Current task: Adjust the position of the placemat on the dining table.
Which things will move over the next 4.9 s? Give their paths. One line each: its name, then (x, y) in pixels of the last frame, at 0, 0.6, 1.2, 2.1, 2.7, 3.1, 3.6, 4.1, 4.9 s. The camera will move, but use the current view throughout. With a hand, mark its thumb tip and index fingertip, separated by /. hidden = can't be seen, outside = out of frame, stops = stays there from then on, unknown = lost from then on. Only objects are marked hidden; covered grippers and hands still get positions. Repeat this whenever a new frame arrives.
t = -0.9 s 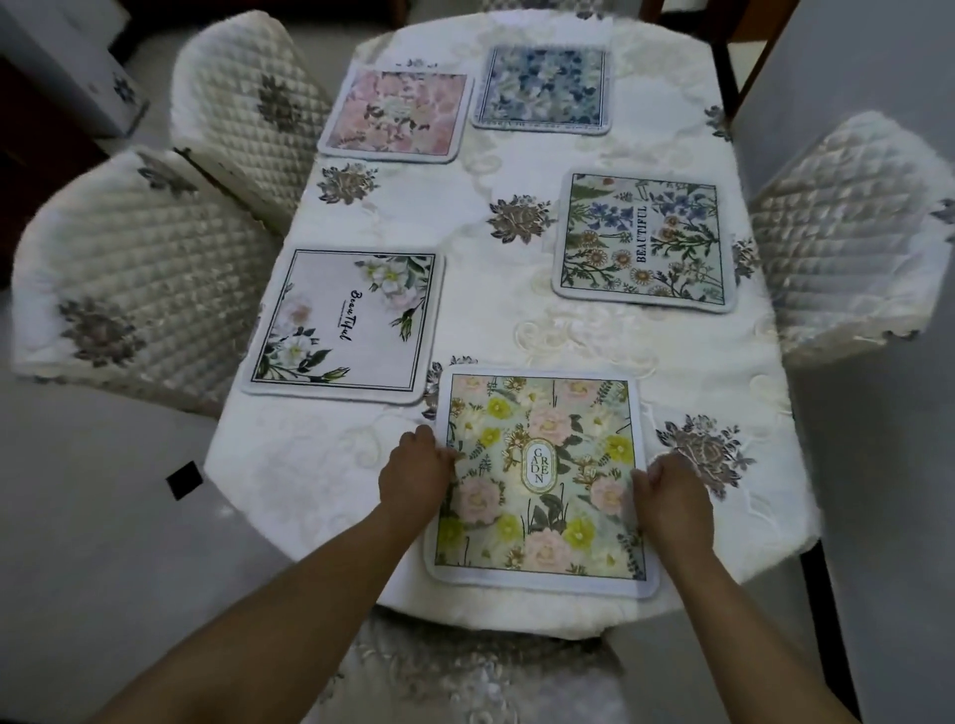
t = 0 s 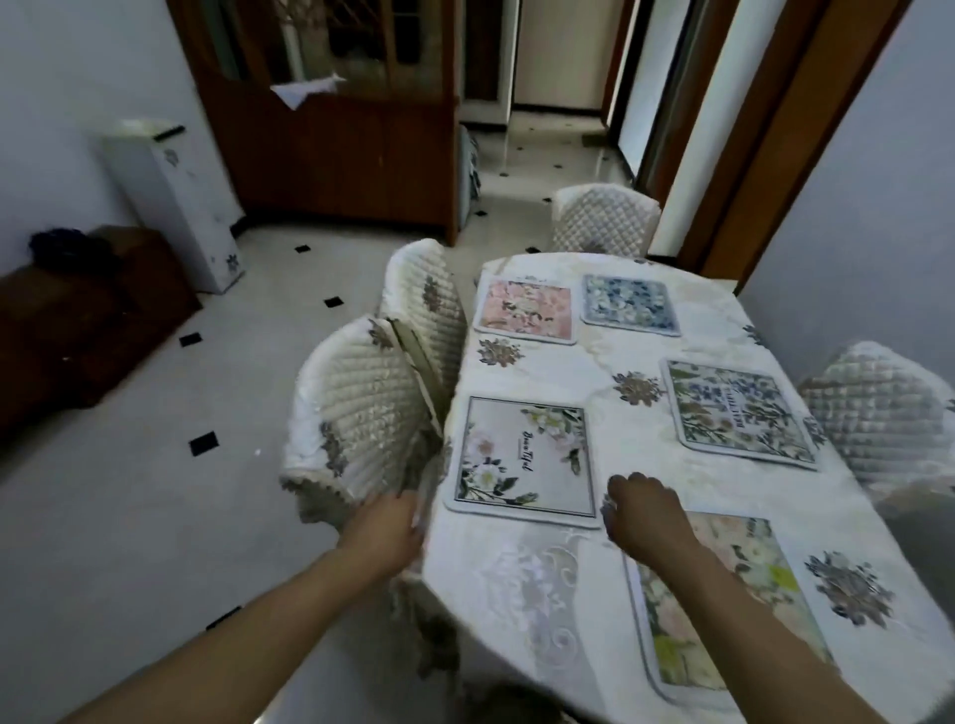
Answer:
left hand: (421, 527)/(409, 514) (208, 391)/(197, 389) (57, 326)/(46, 325) (224, 182)/(219, 183) (360, 144)/(360, 144) (442, 135)/(443, 135) (523, 139)/(524, 140) (608, 151)/(608, 152) (657, 182)/(660, 184)
right hand: (604, 505)/(616, 500) (346, 356)/(356, 352) (180, 290)/(188, 289) (302, 194)/(313, 197) (398, 168)/(406, 173) (474, 170)/(483, 176) (543, 170)/(546, 176) (575, 189)/(572, 191) (583, 200)/(582, 203)

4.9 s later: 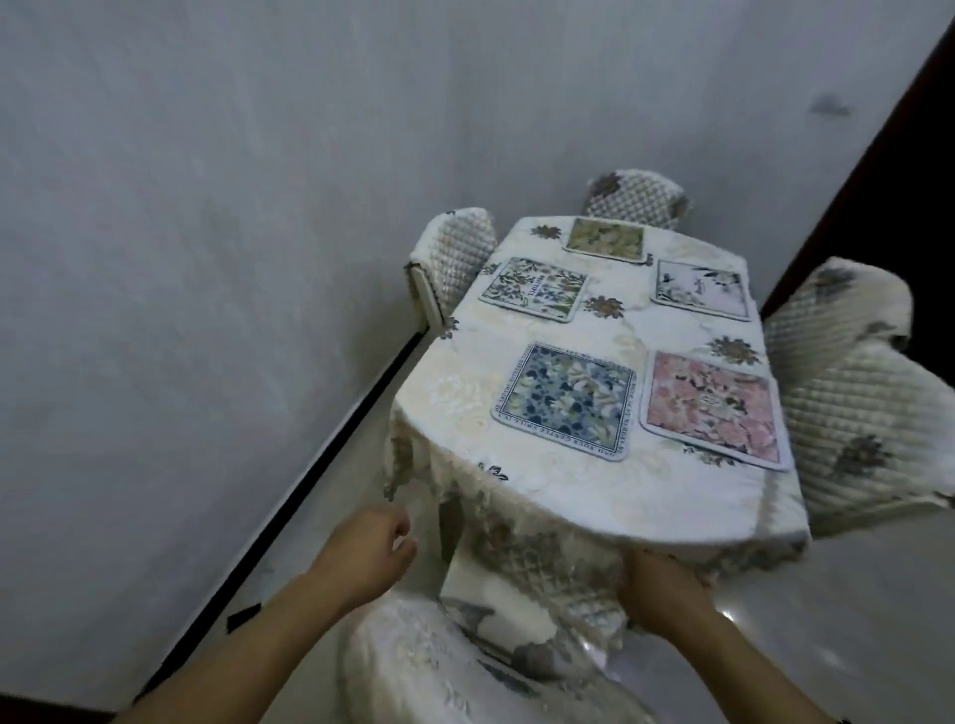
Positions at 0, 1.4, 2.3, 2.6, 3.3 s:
blue floral placemat: (567, 397) (563, 396) (547, 441) (555, 441) (559, 446)
left hand: (413, 537)/(400, 540) (509, 394)/(507, 397) (506, 419)/(508, 419) (508, 417)/(502, 416) (516, 436)/(514, 410)
right hand: (632, 587)/(629, 584) (615, 437)/(615, 446) (615, 467)/(622, 477) (627, 470)/(629, 482) (625, 493)/(630, 483)

